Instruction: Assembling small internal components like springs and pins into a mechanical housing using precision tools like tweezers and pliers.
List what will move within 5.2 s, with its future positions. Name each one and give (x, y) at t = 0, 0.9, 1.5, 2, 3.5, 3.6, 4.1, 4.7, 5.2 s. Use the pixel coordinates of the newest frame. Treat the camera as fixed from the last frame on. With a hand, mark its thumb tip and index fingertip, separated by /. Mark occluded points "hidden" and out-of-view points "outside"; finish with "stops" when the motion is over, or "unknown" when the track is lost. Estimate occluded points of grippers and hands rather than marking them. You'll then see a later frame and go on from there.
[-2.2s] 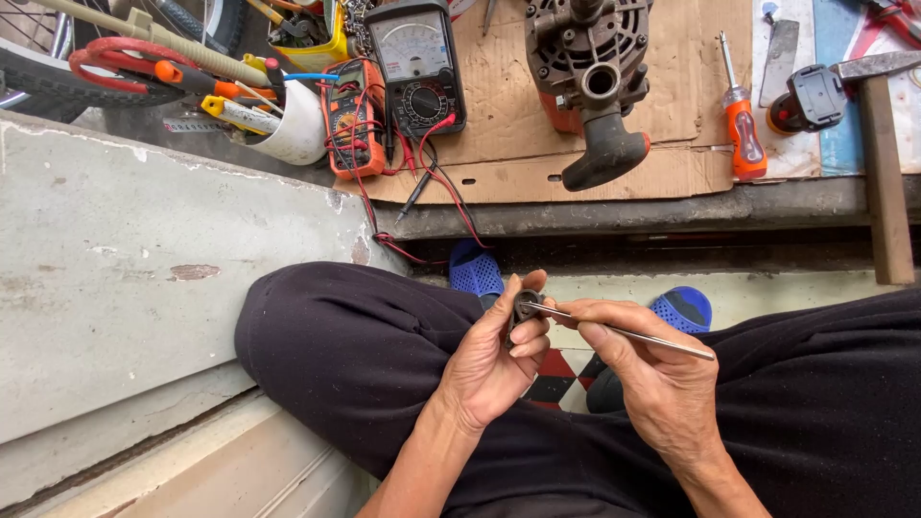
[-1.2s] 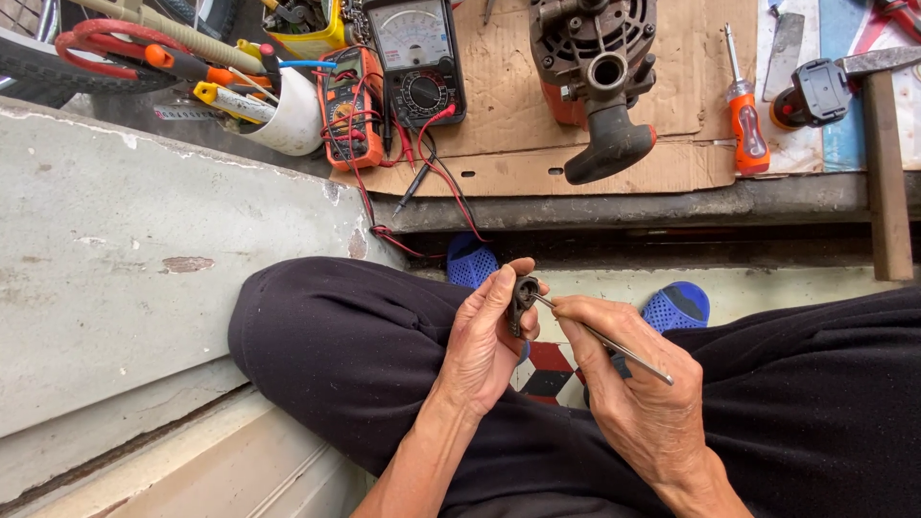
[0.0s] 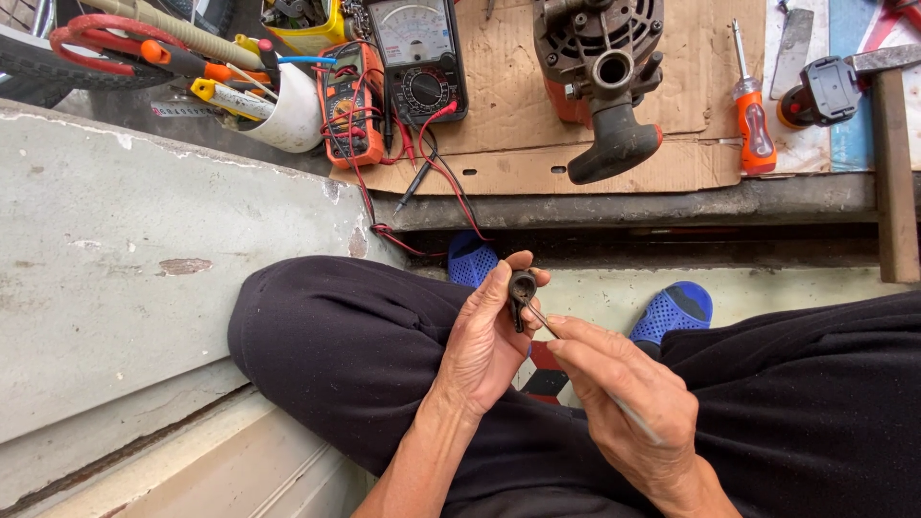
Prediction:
small black plastic lever: (521, 294) (528, 293) (532, 293) (531, 294) (529, 293) (529, 293) (529, 295) (527, 293) (701, 234)
metal tweezers: (602, 380) (621, 327) (620, 320) (614, 319) (612, 321) (612, 321) (609, 320) (613, 319) outside
left hand: (503, 273)/(526, 256) (509, 271)/(537, 266) (514, 272)/(540, 267) (513, 274)/(539, 269) (509, 271)/(528, 279) (507, 271)/(524, 277) (509, 273)/(527, 278) (506, 270)/(530, 269) (669, 233)/(679, 216)
right hand: (553, 367)/(554, 348) (587, 325)/(579, 302) (592, 317)/(585, 293) (583, 316)/(578, 291) (579, 321)/(580, 292) (577, 321)/(578, 293) (575, 320)/(574, 291) (575, 318)/(573, 295) outside

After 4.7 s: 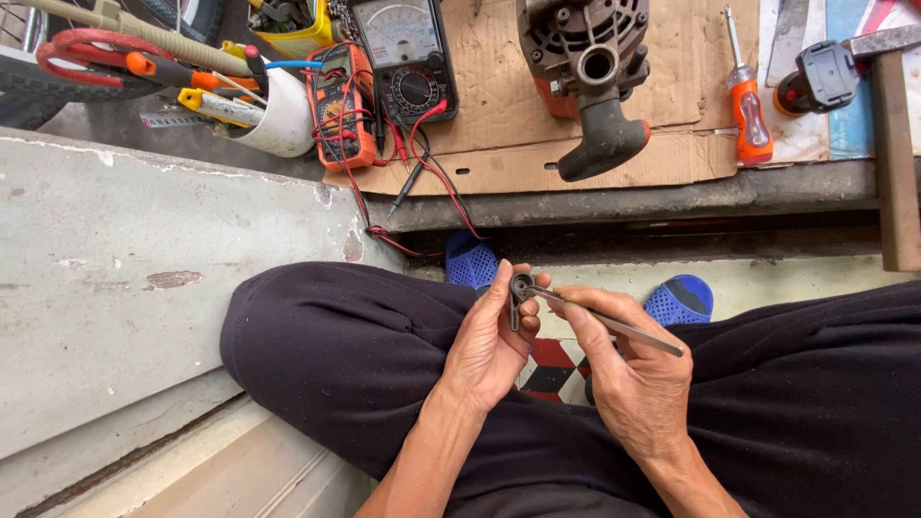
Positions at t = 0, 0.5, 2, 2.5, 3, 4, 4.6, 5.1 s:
small black plastic lever: (520, 295) (686, 234) (687, 183) (654, 134) (691, 143) stops
metal tweezers: (606, 319) outside outside outside outside (642, 127) (630, 137) (726, 171)
small metal coil spring: hidden hidden hidden hidden hidden (551, 93) (542, 96) (569, 198)
left hand: (500, 270)/(525, 268) (664, 229)/(675, 210) (663, 208)/(663, 207) (615, 115)/(621, 115) (529, 180)/(546, 175) (562, 100)/(541, 91) (539, 100)/(523, 93) (577, 215)/(559, 153)
right hand: (568, 319)/(566, 296) outside outside outside (887, 72)/(838, 97) (586, 135)/(620, 121) (581, 141)/(609, 132) (673, 165)/(662, 149)

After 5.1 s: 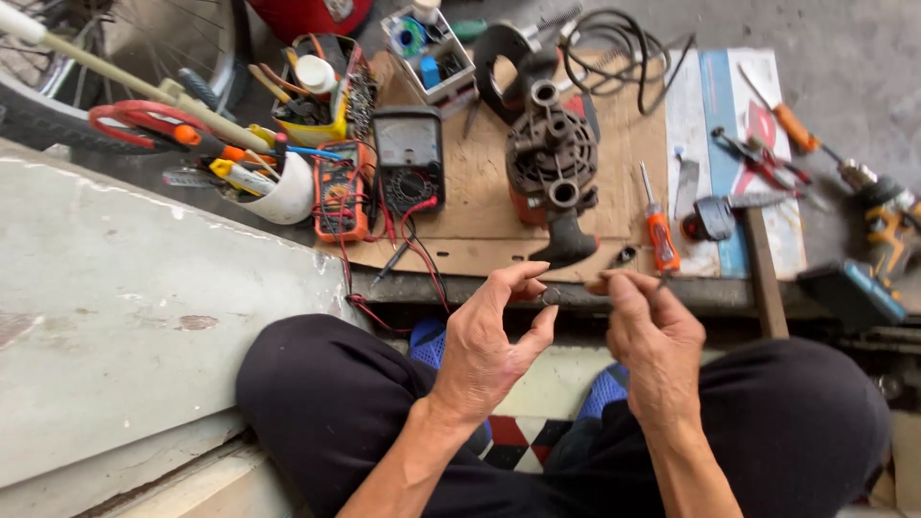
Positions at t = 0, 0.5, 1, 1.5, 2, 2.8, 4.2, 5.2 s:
metal tweezers: (658, 288) (624, 351) (604, 358) (597, 358) (596, 362) (588, 366) (596, 355) (576, 358)
small metal coil spring: (551, 296) (573, 337) (555, 340) (550, 337) (547, 336) (546, 337) (539, 332) (532, 333)
left hand: (555, 310)/(547, 263) (580, 354)/(571, 306) (564, 356)/(554, 331) (562, 355)/(545, 326) (544, 340)/(547, 326) (544, 342)/(553, 319) (533, 337)/(539, 329) (530, 337)/(541, 331)
right hand: (622, 279)/(614, 266) (592, 340)/(582, 339) (576, 347)/(568, 347) (569, 343)/(561, 343) (561, 348)/(558, 347) (556, 352)/(557, 346) (568, 345)/(558, 335) (545, 355)/(543, 351)

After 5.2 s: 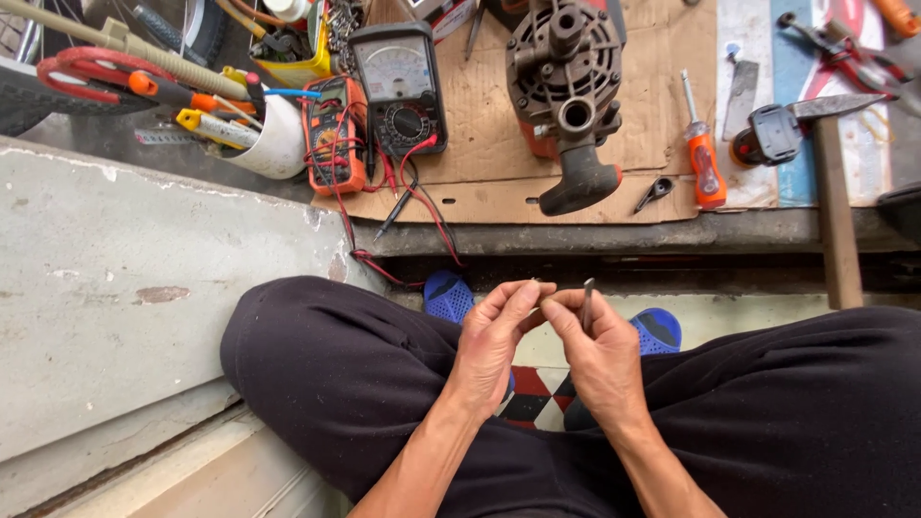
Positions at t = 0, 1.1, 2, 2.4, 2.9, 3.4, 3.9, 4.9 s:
metal tweezers: (587, 309) (564, 321) (562, 316) (605, 289) (662, 254) (637, 197) (618, 154) (618, 154)
small metal coil spring: (535, 283) (533, 287) (542, 296) (519, 270) (490, 236) (499, 259) (542, 271) (557, 295)
left hand: (533, 288)/(546, 281) (521, 288)/(535, 304) (521, 293)/(537, 301) (526, 290)/(550, 298) (482, 246)/(497, 241) (501, 274)/(505, 263) (543, 294)/(539, 258) (571, 314)/(564, 280)
right hand: (551, 308)/(550, 302) (534, 323)/(535, 287) (544, 316)/(541, 286) (543, 315)/(538, 287) (621, 260)/(602, 269) (649, 133)/(661, 113) (581, 273)/(562, 265) (573, 289)/(566, 294)

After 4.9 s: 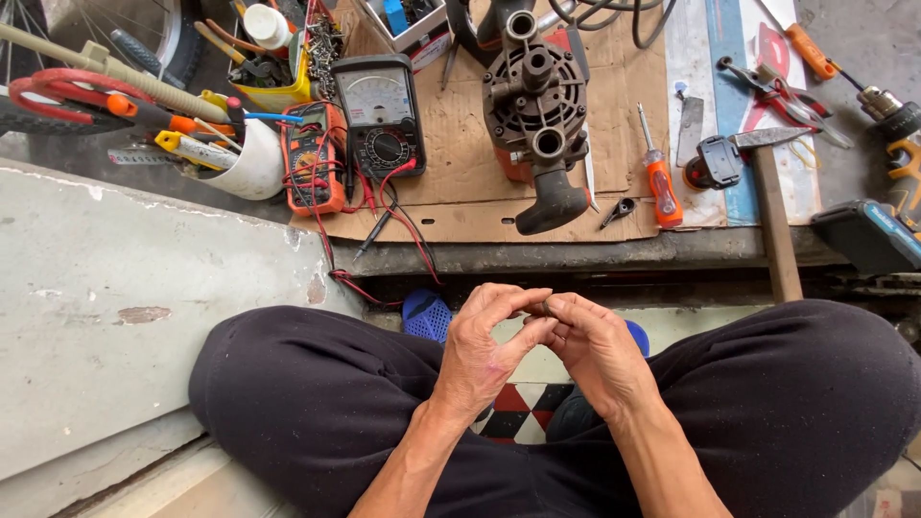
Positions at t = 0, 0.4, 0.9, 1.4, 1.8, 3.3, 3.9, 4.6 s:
small metal coil spring: (540, 308) (536, 304) (503, 189) (456, 33) (362, 94) (431, 44) (469, 201) hidden
red-handled needle-nose pliers: (774, 92) (774, 92) (774, 92) (774, 92) (735, 89) hidden (601, 286) (600, 274)
left hand: (555, 325)/(547, 293) (544, 318)/(542, 294) (467, 211)/(461, 178) (437, 31)/(449, 16) (342, 86)/(358, 83) (405, 44)/(427, 27) (471, 219)/(463, 166) (515, 282)/(530, 224)
right hand: (554, 301)/(548, 306) (550, 301)/(539, 307) (824, 223)/(776, 216) (813, 89)/(805, 93) (761, 93)/(762, 91) outside/(896, 50) (580, 301)/(568, 340) (562, 279)/(559, 284)

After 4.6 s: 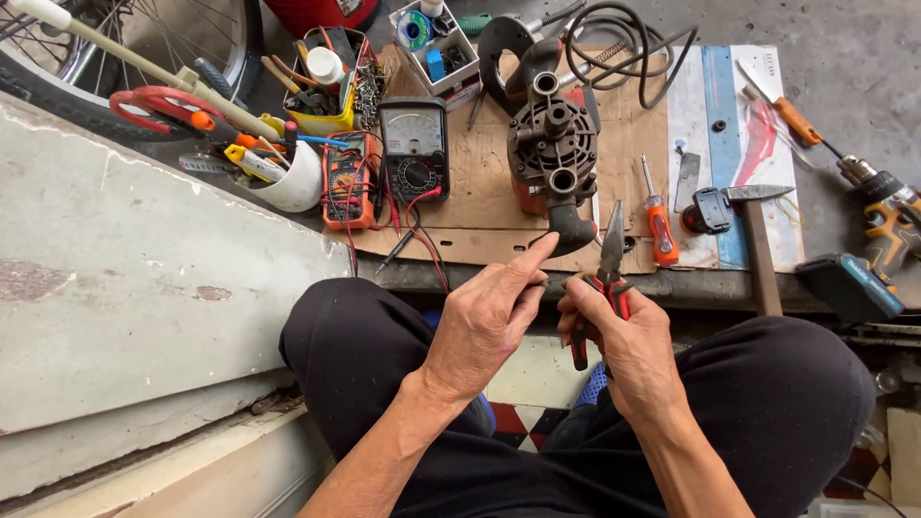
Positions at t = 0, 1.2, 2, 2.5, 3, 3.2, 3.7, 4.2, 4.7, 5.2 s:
small metal coil spring: hidden (546, 293) (542, 310) (523, 290) (522, 291) (523, 294) (522, 298) (525, 299) (537, 298) (538, 301)
red-handled needle-nose pliers: (607, 285) (595, 296) (587, 298) (577, 344) (561, 350) (553, 352) (544, 349) (550, 351) (559, 348) (558, 351)
left hand: (537, 283)/(554, 233) (520, 288)/(535, 278) (534, 310)/(536, 308) (510, 297)/(519, 294) (514, 300)/(515, 295) (514, 304)/(516, 299) (517, 310)/(516, 303) (524, 306)/(521, 303) (538, 308)/(536, 303) (539, 311)/(535, 306)
right hand: (575, 288)/(571, 294) (564, 300)/(566, 297) (558, 306)/(559, 304) (567, 350)/(547, 343) (556, 355)/(531, 362) (546, 359)/(522, 367) (540, 350)/(515, 362) (541, 351)/(521, 367) (559, 347)/(529, 362) (563, 350)/(531, 362)

